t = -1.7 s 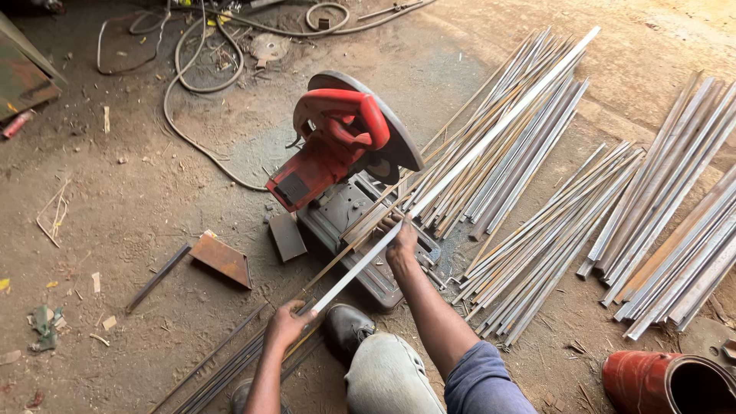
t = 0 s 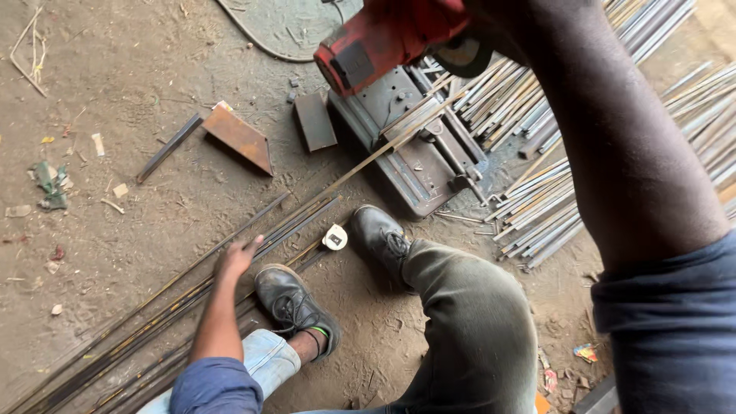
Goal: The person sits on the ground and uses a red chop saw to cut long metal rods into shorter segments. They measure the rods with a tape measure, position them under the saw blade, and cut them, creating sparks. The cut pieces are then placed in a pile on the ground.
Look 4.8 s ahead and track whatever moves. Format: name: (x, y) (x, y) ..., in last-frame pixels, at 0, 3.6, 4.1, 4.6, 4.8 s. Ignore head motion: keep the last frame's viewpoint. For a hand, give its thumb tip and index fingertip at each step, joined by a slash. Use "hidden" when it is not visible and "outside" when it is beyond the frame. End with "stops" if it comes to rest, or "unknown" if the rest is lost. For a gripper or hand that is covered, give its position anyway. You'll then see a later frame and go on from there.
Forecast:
red chop saw: (408, 58) hidden (436, 98) (440, 94) (444, 94)
long rusty metal rod: (287, 219) (316, 176) (298, 201) stops
left hand: (262, 236)/(248, 239) (336, 174)/(325, 173) (311, 193)/(296, 194) stops

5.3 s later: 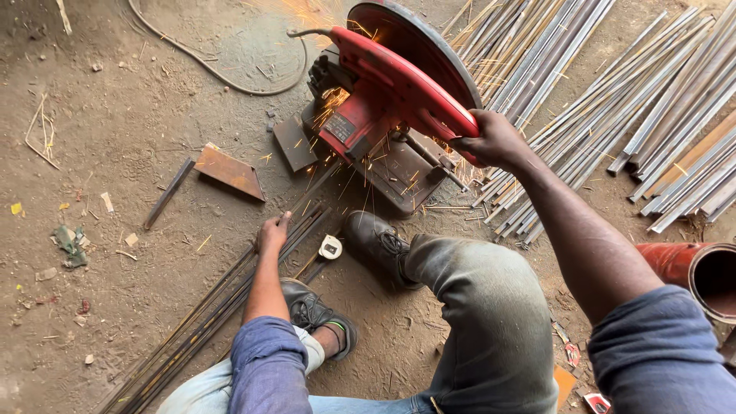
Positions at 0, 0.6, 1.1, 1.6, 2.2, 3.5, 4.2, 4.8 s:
red chop saw: (385, 103) (373, 88) (396, 11) outside (421, 17) (432, 1) (420, 9) (427, 5)
long rusty metal rod: (282, 223) (308, 185) (308, 185) (335, 183) (389, 142) (451, 82) (411, 116) (396, 134)
left hand: (291, 211)/(282, 218) (456, 135)/(430, 86) (396, 17)/outside outside outside outside outside outside
right hand: (451, 144)/(457, 130) (447, 108)/(433, 111) (440, 96)/(433, 96) (405, 114)/(406, 118) (422, 77)/(419, 84) (413, 114)/(412, 112) (417, 75)/(412, 79) (412, 71)/(409, 79)

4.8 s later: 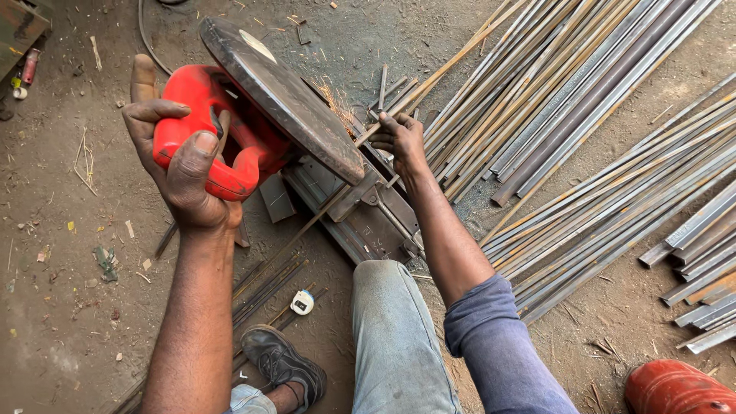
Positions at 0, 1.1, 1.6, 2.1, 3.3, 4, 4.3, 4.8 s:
red chop saw: (274, 132) (263, 132) (265, 129) (256, 130) (249, 131) (279, 119) (276, 121) (298, 96)
long rusty metal rod: (305, 228) (286, 236) stops
cut metal rod segment: hidden (472, 74) (469, 87) (515, 91) hidden hidden hidden hidden
short rusty metal rod: (553, 154) (553, 154) (553, 154) (553, 154) (581, 127) (536, 84) hidden hidden
left hand: (206, 143)/(175, 120) (194, 135)/(162, 107) (197, 140)/(170, 113) (186, 138)/(153, 105) (187, 123)/(147, 93) (225, 106)/(181, 64) (219, 99)/(185, 63) (226, 230)/(214, 199)
right hand: (382, 113)/(382, 121) (402, 152)/(411, 154) (412, 149)/(419, 151) (478, 127)/(472, 142) (525, 175)/(508, 188) (491, 138)/(504, 123) (466, 155)/(467, 145) (389, 200)/(384, 193)

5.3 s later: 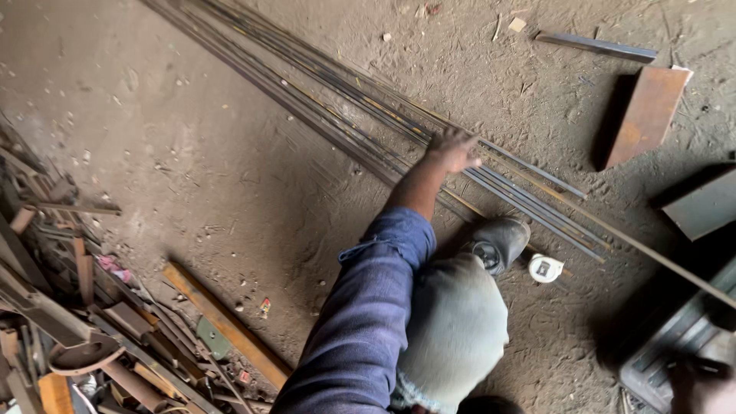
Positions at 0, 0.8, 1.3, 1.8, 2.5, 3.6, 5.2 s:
white tape measure: (545, 269) (545, 269) (545, 269) (545, 269) (545, 269) (598, 285) (605, 244)
long rusty metal rod: (471, 140) (617, 243) (531, 166) (664, 252) (625, 222) outside outside
left hand: (482, 161)/(477, 133) (639, 263)/(639, 250) (520, 162)/(515, 144) (670, 269)/(683, 252) (635, 237)/(613, 221) (562, 281)/(605, 274) (578, 215)/(601, 193)
right hand: (685, 367)/(704, 374) (673, 331)/(697, 353) outside (684, 309)/(662, 312) (662, 311)/(658, 315) (640, 304)/(644, 308) outside

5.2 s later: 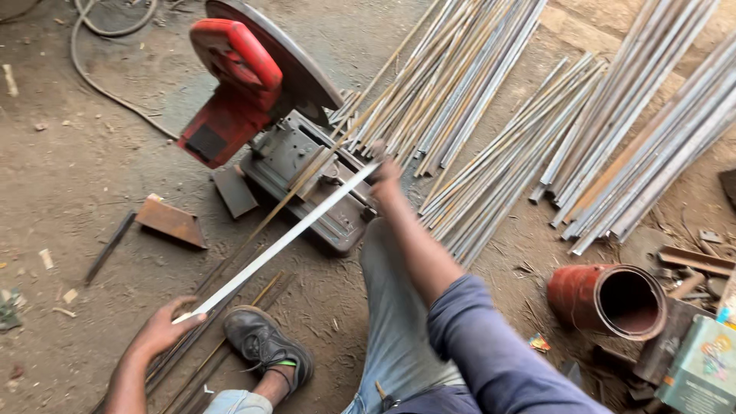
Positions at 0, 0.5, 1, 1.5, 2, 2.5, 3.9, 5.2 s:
white tape measure: (182, 319) (257, 242) (178, 297) (284, 252) (321, 224) (326, 221) (254, 242) (240, 244)
left hand: (205, 316)/(195, 298) (273, 239)/(264, 239) (201, 290)/(193, 283) (292, 244)/(288, 245) (330, 213)/(325, 219) (336, 209)/(329, 216) (268, 233)/(254, 229) (250, 239)/(240, 237)
right hand: (383, 154)/(378, 162) (286, 210)/(283, 217) (387, 129)/(375, 128) (370, 127)/(377, 125) (380, 135)/(393, 128) (384, 134)/(396, 128) (328, 199)/(326, 188) (334, 167)/(335, 162)

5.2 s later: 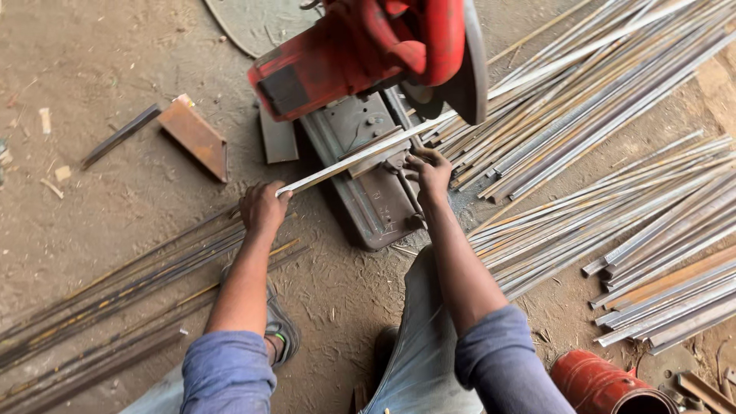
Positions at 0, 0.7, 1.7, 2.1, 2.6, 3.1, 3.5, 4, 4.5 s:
white tape measure: (277, 193) (277, 192) (277, 193) (279, 193) (281, 195) (329, 221) (311, 233) (304, 240) (314, 234)
left hand: (290, 193)/(280, 186) (289, 195)/(275, 191) (291, 194)/(278, 193) (293, 194)/(280, 192) (298, 197)/(285, 195) (340, 218)/(331, 218) (329, 224)/(314, 225) (325, 230)/(308, 233) (336, 221)/(317, 219)
right hand: (411, 157)/(414, 152) (403, 148)/(405, 143) (400, 148)/(403, 144) (402, 154)/(403, 149) (388, 193)/(385, 189) (432, 159)/(418, 154) (453, 168)/(429, 165) (441, 190)/(415, 189) (375, 203)/(342, 205)

